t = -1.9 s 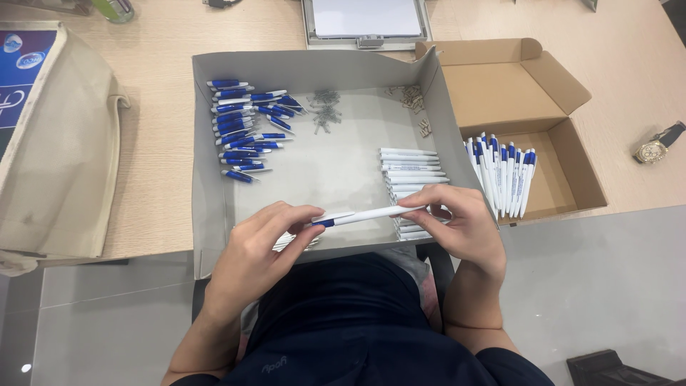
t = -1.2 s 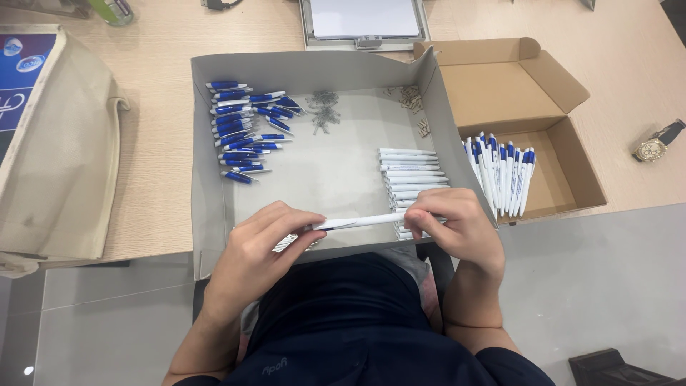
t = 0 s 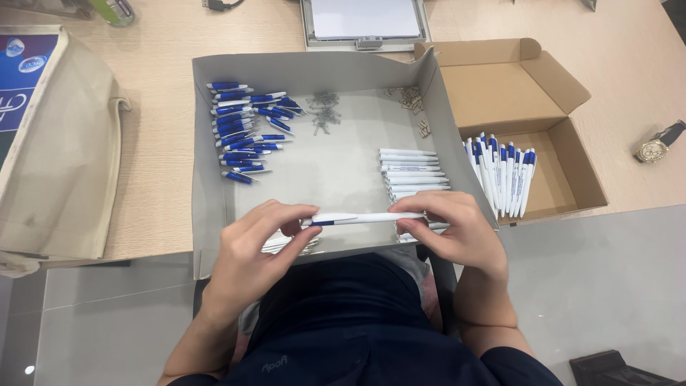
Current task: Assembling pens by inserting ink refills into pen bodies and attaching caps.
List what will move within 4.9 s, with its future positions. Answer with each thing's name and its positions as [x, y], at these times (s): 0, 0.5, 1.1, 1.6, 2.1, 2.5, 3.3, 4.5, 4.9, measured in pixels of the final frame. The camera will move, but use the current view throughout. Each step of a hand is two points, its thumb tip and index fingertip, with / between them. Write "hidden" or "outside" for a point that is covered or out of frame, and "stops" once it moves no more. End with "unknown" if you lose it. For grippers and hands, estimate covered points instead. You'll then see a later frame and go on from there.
white pen with blue cap: [362, 218] [366, 225] [447, 205] [502, 132] [489, 169] [488, 174] [488, 174] hidden hidden
thin white ink refill: hidden hidden hidden hidden hidden hidden [288, 227] [317, 130] [328, 121]
left hand: [314, 229]/[319, 212] [322, 231]/[314, 216] [349, 252]/[353, 201] [279, 229]/[281, 210] [274, 242]/[272, 226] [273, 241]/[268, 238] [276, 221]/[266, 231] [300, 136]/[304, 122] [310, 124]/[313, 114]
right hand: [398, 217]/[389, 214] [397, 233]/[386, 214] [433, 202]/[406, 174] [489, 122]/[477, 97] [478, 155]/[473, 129] [483, 160]/[481, 133] [497, 155]/[492, 133] [410, 170]/[403, 170] [404, 176]/[400, 175]

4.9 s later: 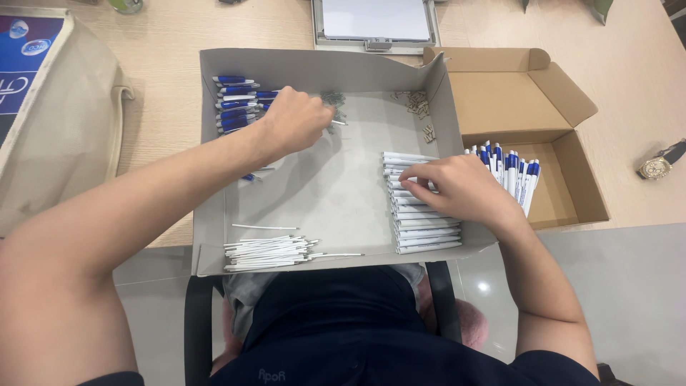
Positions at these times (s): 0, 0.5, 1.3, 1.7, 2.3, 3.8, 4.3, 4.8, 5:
thin white ink refill: [334, 122] [337, 125] [337, 109] [336, 105] [337, 104] [356, 153] [367, 226] [362, 217] [363, 199]
left hand: [316, 125]/[320, 115] [316, 125]/[320, 119] [319, 105]/[318, 99] [311, 97]/[309, 105] [300, 94]/[315, 99] [342, 144]/[347, 135] [358, 204]/[365, 194] [368, 230]/[362, 197] [327, 190]/[341, 196]
right hand: [409, 182]/[404, 181] [408, 184]/[403, 183] [408, 185]/[403, 183] [403, 185]/[404, 185] [403, 185]/[404, 184] [408, 184]/[404, 183] [393, 215]/[387, 209] [392, 211]/[390, 216] [406, 204]/[404, 208]

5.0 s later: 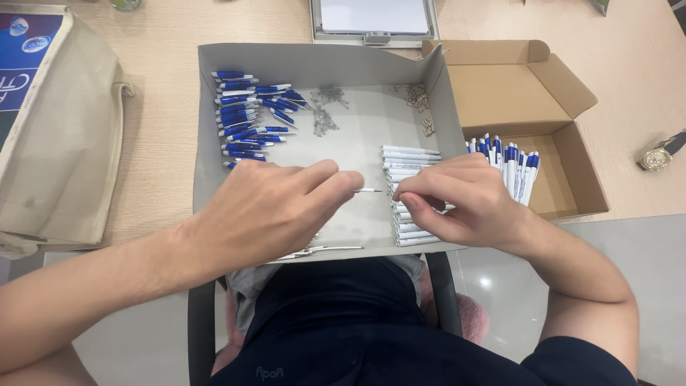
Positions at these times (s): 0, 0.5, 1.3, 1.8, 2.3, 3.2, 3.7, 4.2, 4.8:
thin white ink refill: [361, 190] [363, 193] [343, 205] [339, 203] [335, 200] [341, 193] hidden hidden hidden
small metal spring: [394, 194] [381, 194] [352, 205] [347, 201] [341, 199] [349, 191] hidden hidden hidden
white pen barrel: [412, 149] [412, 149] [412, 149] [400, 148] [396, 144] [371, 188] [359, 199] [357, 206] [343, 216]
left hand: [325, 181]/[340, 186] [308, 180]/[338, 192] [328, 205]/[323, 205] [299, 196]/[314, 200] [294, 189]/[308, 201] [321, 180]/[316, 194] [331, 188]/[332, 194] [346, 201]/[328, 208] [339, 214]/[317, 212]
right hand: [404, 193]/[403, 198] [390, 198]/[384, 190] [390, 149]/[393, 143] [399, 147]/[408, 147] [398, 138]/[403, 142] [372, 193]/[361, 183] [360, 212]/[354, 192] [355, 218]/[358, 203] [396, 109]/[409, 113]

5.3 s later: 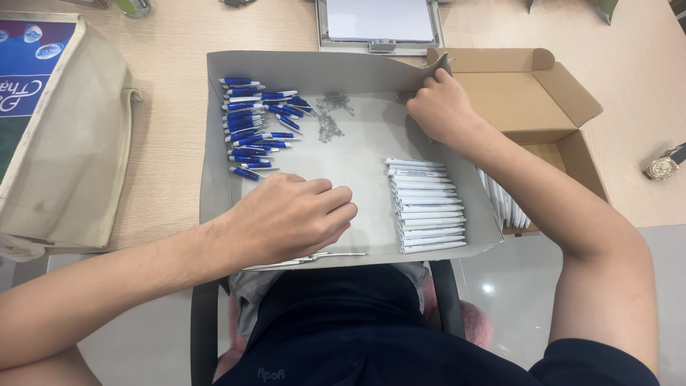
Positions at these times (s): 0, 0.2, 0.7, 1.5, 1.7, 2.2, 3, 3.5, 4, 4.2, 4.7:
left hand: [346, 216]/[325, 216] [348, 214]/[326, 219] [351, 216]/[342, 219] [353, 220]/[344, 221] [354, 221]/[345, 221] [354, 222]/[342, 223] [351, 215]/[358, 211] [354, 212]/[361, 206] [354, 213]/[361, 209] [353, 214]/[358, 207] [293, 148]/[296, 138]
right hand: [438, 113]/[431, 120] [438, 111]/[430, 122] [427, 114]/[426, 118] [427, 117]/[426, 121] [427, 117]/[427, 121] [426, 119]/[424, 121] [392, 141]/[391, 141] [375, 210]/[376, 214] [368, 213]/[371, 216] [370, 211]/[370, 215] [370, 216]/[359, 218]

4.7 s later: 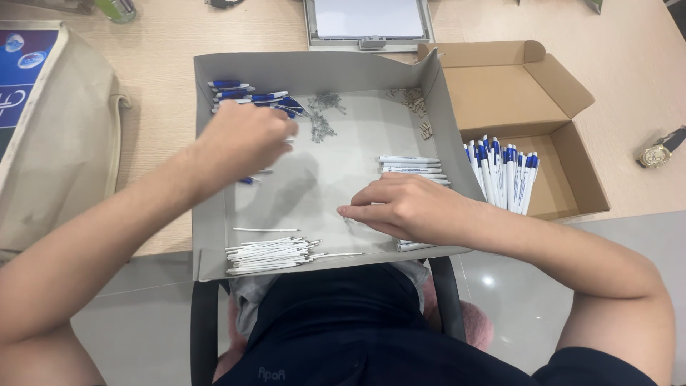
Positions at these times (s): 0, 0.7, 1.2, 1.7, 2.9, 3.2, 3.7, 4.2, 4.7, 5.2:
white pen barrel: [349, 219] [355, 216] [359, 215] [404, 196] [382, 211] [379, 217] [379, 216] [382, 222] [381, 229] [384, 237]
blue pen cap with white clip: [275, 136] [279, 136] [280, 136] [289, 129] [351, 207] [350, 213] [346, 217] [346, 221] [342, 229] [334, 229]
left hand: [283, 148]/[286, 138] [264, 131]/[264, 123] [266, 132]/[267, 126] [279, 132]/[281, 122] [339, 208]/[343, 198] [337, 215]/[347, 200] [337, 222]/[342, 209] [342, 231]/[345, 215] [342, 235]/[354, 224] [348, 241]/[362, 234]
right hand: [362, 215]/[350, 216] [363, 213]/[355, 219] [364, 206]/[355, 209] [380, 184]/[359, 186] [367, 217]/[350, 201] [365, 220]/[347, 204] [361, 228]/[343, 189] [360, 234]/[348, 194] [359, 238]/[353, 209] [362, 247]/[365, 224]

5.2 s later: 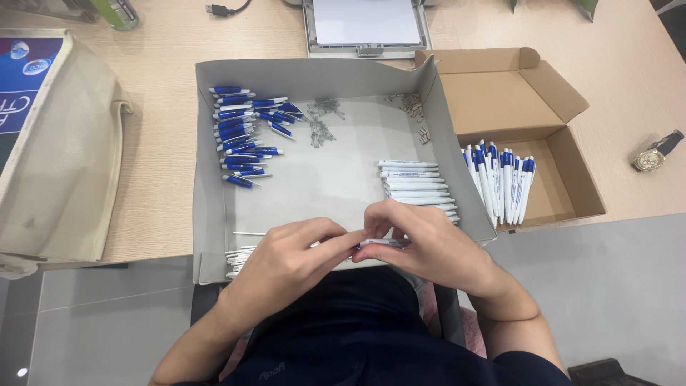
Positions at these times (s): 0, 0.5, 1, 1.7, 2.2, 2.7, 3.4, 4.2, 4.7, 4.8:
white pen barrel: [384, 242] [375, 230] [370, 225] [368, 223] [369, 226] [371, 213] [370, 218] [371, 225] [369, 221] [368, 219]
blue pen cap with white clip: [334, 235] [326, 235] [308, 238] [307, 236] [308, 239] [307, 232] [308, 231] [310, 235] [310, 229] [309, 228]
left hand: [348, 246]/[361, 239] [336, 240]/[335, 226] [319, 244]/[322, 232] [320, 243]/[329, 222] [318, 246]/[328, 224] [316, 240]/[323, 224] [317, 238]/[325, 223] [316, 243]/[325, 226] [316, 237]/[323, 224] [315, 236]/[322, 224]
right hand: [362, 253]/[364, 229] [370, 254]/[368, 220] [410, 218]/[403, 214] [404, 217]/[399, 216] [404, 211]/[404, 227] [403, 222]/[401, 203] [405, 214]/[401, 208] [405, 208]/[405, 229] [399, 230]/[400, 205] [399, 225]/[400, 203]

